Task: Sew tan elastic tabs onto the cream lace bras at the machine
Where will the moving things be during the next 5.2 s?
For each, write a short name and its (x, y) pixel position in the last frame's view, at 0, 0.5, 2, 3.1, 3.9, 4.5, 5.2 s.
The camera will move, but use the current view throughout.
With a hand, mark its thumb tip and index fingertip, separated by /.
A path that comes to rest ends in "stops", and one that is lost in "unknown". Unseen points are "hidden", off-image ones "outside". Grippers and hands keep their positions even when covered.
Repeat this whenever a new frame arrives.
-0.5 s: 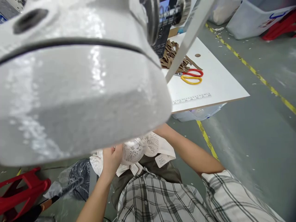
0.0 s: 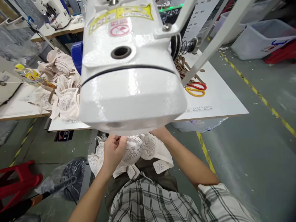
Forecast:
cream lace bra: (142, 150) (144, 159) (142, 163) (143, 184) (152, 155) (148, 165) (158, 152)
tan elastic strap: hidden (164, 198) (146, 200) (143, 154) (142, 158) (137, 166) hidden
left hand: (125, 135)/(126, 140) (127, 153)/(123, 160) (126, 160)/(126, 164) (141, 178)/(146, 175) (136, 156)/(138, 158) (129, 158)/(132, 159) (147, 153)/(144, 147)

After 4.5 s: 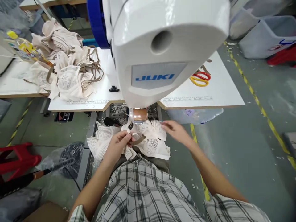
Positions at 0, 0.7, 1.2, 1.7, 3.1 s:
cream lace bra: (149, 139) (157, 132) (161, 137) (160, 137) (149, 146)
tan elastic strap: hidden hidden hidden (190, 61) (149, 130)
left hand: (131, 134)/(134, 135) (147, 131)/(145, 127) (154, 130)/(149, 138) (151, 128)/(146, 136) (147, 134)/(143, 141)
right hand: (161, 126)/(160, 124) (151, 139)/(150, 140) (193, 53)/(191, 56) (185, 69)/(187, 73) (152, 134)/(145, 137)

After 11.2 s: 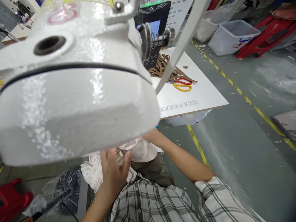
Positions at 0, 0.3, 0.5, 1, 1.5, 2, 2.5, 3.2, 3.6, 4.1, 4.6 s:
cream lace bra: (139, 150) (136, 153) (135, 153) (132, 153) (159, 168) (153, 158) (151, 160) (150, 160) (149, 160) (145, 170) (144, 173)
tan elastic strap: hidden hidden hidden hidden (142, 148) (132, 163) (129, 173) (127, 176) (123, 178) (119, 169) (131, 163)
left hand: (128, 152)/(121, 140) (121, 146)/(120, 142) (118, 145)/(118, 142) (108, 145)/(113, 141) (135, 159)/(139, 158) (123, 173)/(128, 194) (121, 186)/(126, 205) (121, 193)/(123, 210) (116, 191)/(121, 210) (106, 149)/(114, 152) (132, 171)/(133, 179)

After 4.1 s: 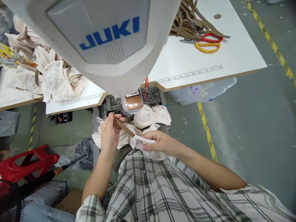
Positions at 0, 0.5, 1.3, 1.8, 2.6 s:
cream lace bra: (150, 128) (149, 131) (145, 130) (169, 127) (146, 120)
tan elastic strap: (125, 128) (136, 124) hidden hidden hidden
left hand: (112, 112)/(119, 116) (137, 130)/(138, 137) (128, 124)/(133, 132) (134, 123)/(138, 117) (113, 150)/(105, 135)
right hand: (141, 148)/(134, 145) (140, 139)/(143, 138) (142, 138)/(148, 140) (193, 118)/(185, 116) (127, 148)/(121, 133)

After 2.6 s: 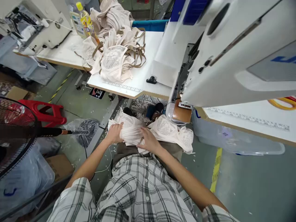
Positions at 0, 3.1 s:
cream lace bra: (131, 131) (216, 139)
left hand: (123, 141)/(123, 124) (211, 136)/(219, 133)
right hand: (138, 146)/(139, 130) outside/(274, 76)

